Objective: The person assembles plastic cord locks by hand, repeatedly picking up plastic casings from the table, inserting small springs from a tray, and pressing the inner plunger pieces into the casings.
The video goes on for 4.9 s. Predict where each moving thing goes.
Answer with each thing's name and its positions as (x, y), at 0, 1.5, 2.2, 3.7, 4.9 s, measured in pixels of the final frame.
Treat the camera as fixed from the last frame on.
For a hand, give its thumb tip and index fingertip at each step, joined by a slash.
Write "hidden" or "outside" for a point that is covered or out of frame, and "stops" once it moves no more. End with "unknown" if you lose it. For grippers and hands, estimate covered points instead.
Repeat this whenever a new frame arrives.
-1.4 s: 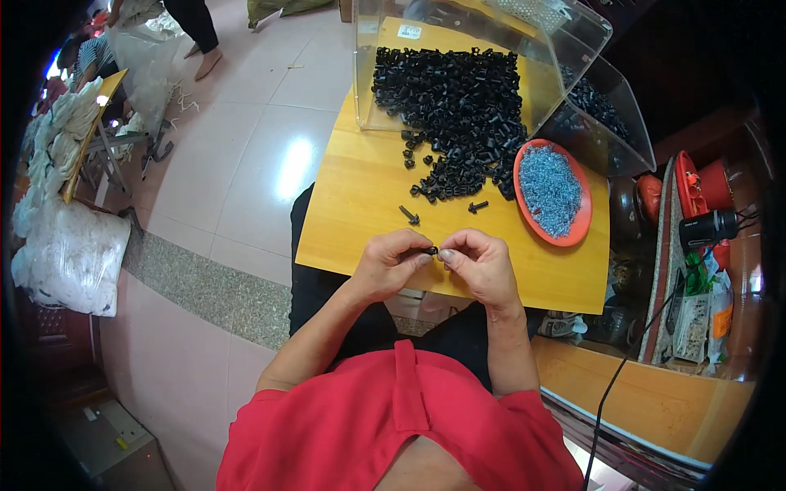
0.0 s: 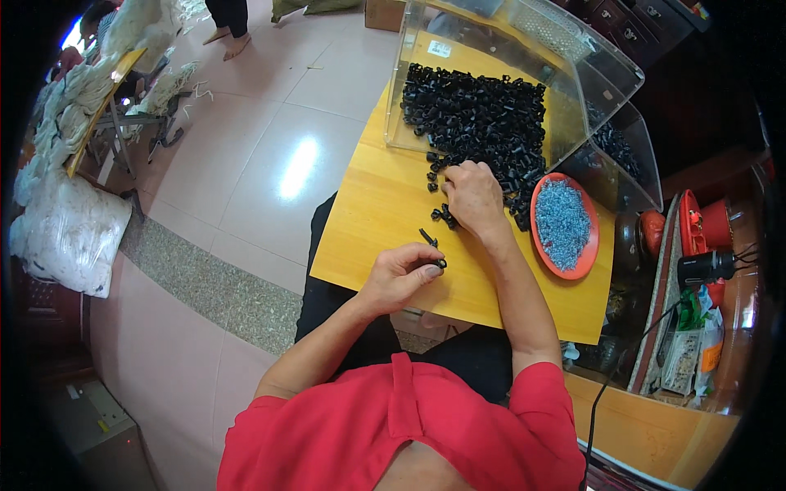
left hand: (436, 270)/(440, 259) (443, 268)/(448, 260) (442, 274)/(448, 270) (441, 267)/(444, 248) (423, 161)/(429, 153)
right hand: (452, 184)/(451, 178) (459, 270)/(459, 260) (456, 272)/(460, 269) (568, 241)/(571, 230) (566, 232)/(567, 232)

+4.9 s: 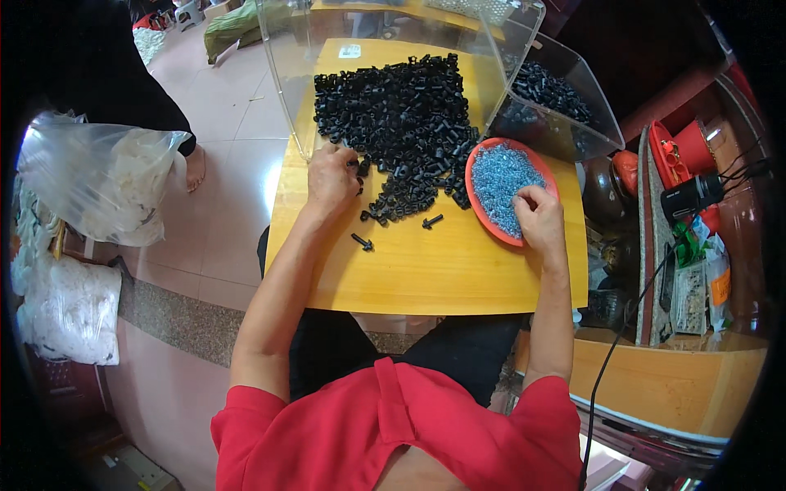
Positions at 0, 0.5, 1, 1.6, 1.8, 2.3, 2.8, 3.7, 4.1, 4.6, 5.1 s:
black cord lock casing: hidden (363, 209) (378, 269) (377, 267) (368, 260) (366, 252) (377, 255) (385, 267) (390, 271) (386, 271) hidden
small metal spring: hidden (491, 217) (387, 271) hidden hidden hidden hidden hidden hidden hidden hidden
black cord lock plunger: hidden hidden hidden hidden hidden hidden (410, 257) (392, 266) (395, 270) hidden hidden
left hand: (351, 167)/(355, 157) (356, 209)/(361, 207) (371, 266)/(379, 261) (372, 264)/(381, 261) (359, 256)/(368, 247) (358, 257)/(365, 242) (371, 261)/(376, 248) (380, 267)/(388, 259) (386, 272)/(394, 265) (382, 273)/(386, 267) (377, 268)/(379, 247)
right hand: (519, 199)/(519, 199) (493, 217)/(497, 216) (394, 273)/(398, 276) (385, 257)/(397, 257) (384, 220)/(388, 214) (377, 214)/(375, 208) (413, 258)/(413, 254) (398, 265)/(398, 262) (402, 269)/(402, 265) (392, 275)/(390, 267) (492, 182)/(492, 181)

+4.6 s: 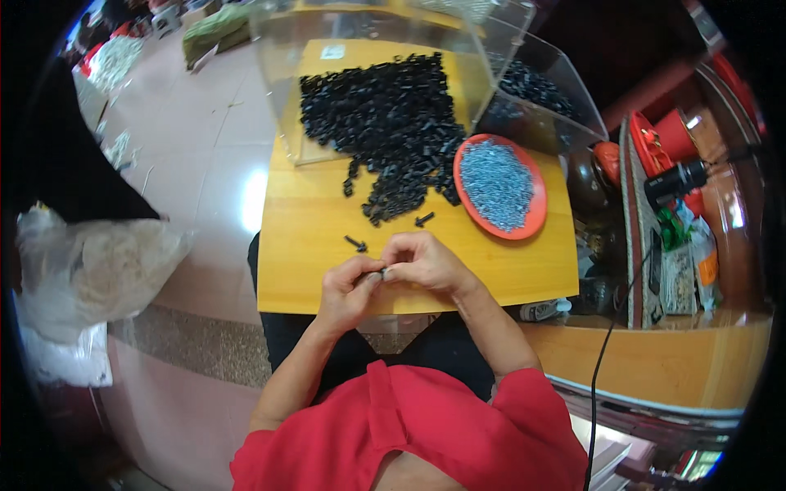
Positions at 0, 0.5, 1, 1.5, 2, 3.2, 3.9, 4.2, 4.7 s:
black cord lock casing: hidden hidden hidden hidden (353, 166) (368, 249) (374, 243) stops
small metal spring: hidden hidden hidden hidden hidden hidden (414, 228) (408, 243) (401, 244)
left hand: (377, 274)/(382, 268) (373, 269)/(373, 247) (377, 270)/(378, 251) (376, 265)/(378, 247) (354, 174)/(345, 168) (359, 247)/(365, 238) (365, 242)/(372, 236) stops
right hand: (388, 275)/(386, 267) (484, 178)/(484, 177) (533, 185)/(533, 180) (525, 204)/(525, 180) (517, 199)/(521, 189) (503, 204)/(505, 196) (424, 230)/(420, 218) (435, 242)/(434, 226) (413, 250)/(413, 246)

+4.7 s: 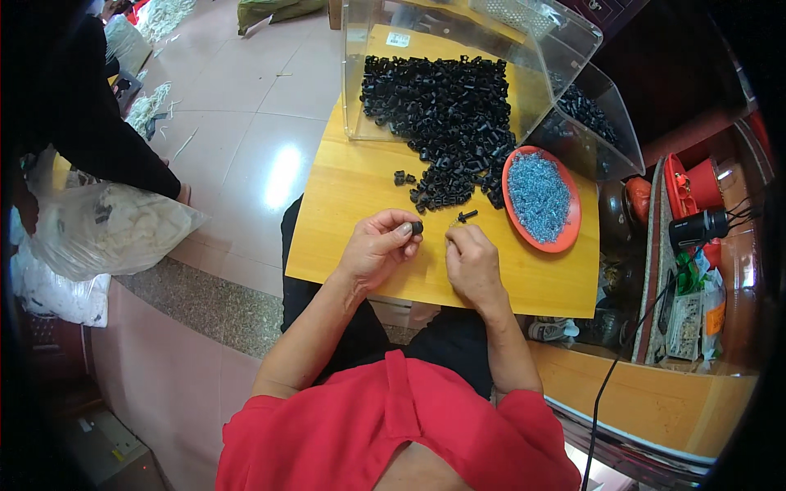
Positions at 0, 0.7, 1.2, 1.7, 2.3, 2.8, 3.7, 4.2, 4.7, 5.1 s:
black cord lock casing: (416, 228) (423, 237) (415, 227) (409, 227) (412, 227) (413, 226) (423, 236) (424, 240) (424, 245) (425, 250)
left hand: (409, 228)/(416, 220) (419, 235)/(428, 226) (411, 230)/(418, 214) (403, 224)/(404, 217) (406, 225)/(408, 219) (405, 225)/(409, 220) (415, 234)/(421, 227) (419, 240)/(424, 233) (422, 245)/(427, 242) (420, 250)/(423, 246)
right hand: (451, 242)/(452, 238) (439, 234)/(437, 230) (447, 236)/(444, 234) (428, 236)/(426, 234) (432, 184)/(434, 181) (418, 176)/(413, 169) (438, 240)/(435, 232) (435, 241)/(435, 241) (434, 245)/(435, 242) (432, 253)/(432, 247)

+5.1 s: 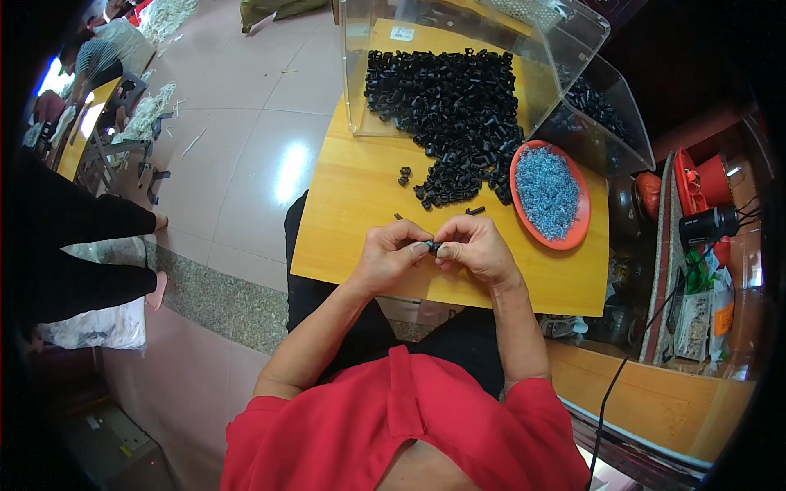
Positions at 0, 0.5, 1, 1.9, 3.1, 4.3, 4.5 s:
black cord lock casing: (431, 247) (446, 240) hidden hidden hidden hidden hidden
black cord lock plunger: (437, 248) (454, 241) hidden hidden hidden hidden hidden
black cord lock casing: hidden hidden hidden hidden (404, 170) (430, 159) (430, 209)
left hand: (426, 247)/(429, 243) (432, 245)/(436, 230) (437, 239)/(439, 223) (431, 228)/(433, 220) (406, 178)/(399, 161) (424, 169)/(424, 158) (429, 212)/(431, 200)
right hand: (438, 250)/(438, 244) (458, 242)/(457, 238) (556, 151)/(553, 147) (466, 221)/(462, 213) (486, 215)/(491, 210) stops

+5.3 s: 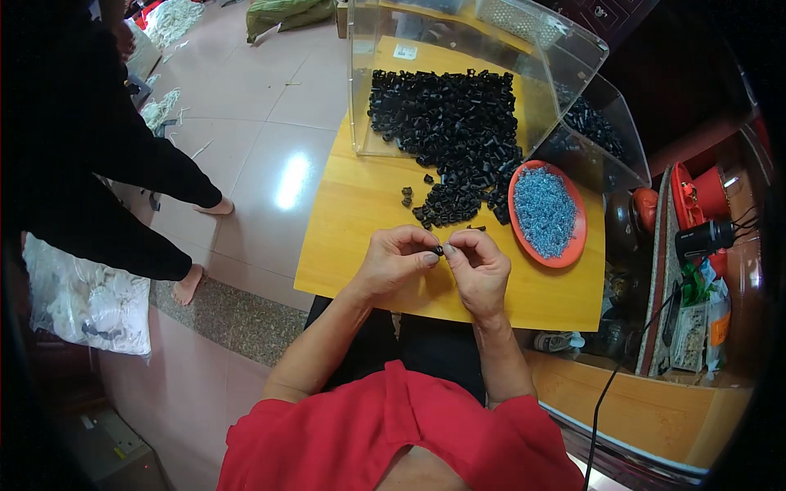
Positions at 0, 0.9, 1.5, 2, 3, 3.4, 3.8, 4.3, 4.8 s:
black cord lock plunger: hidden hidden (463, 239) (449, 258) (441, 260) (445, 266) hidden hidden hidden
right hand: (449, 248)/(452, 244) (434, 177)/(434, 176) (467, 237)/(465, 233) (453, 261)/(450, 253) (441, 261)/(443, 256) (444, 266)/(443, 257) (438, 263)/(439, 264) (607, 137)/(594, 141) (582, 233)/(579, 229)

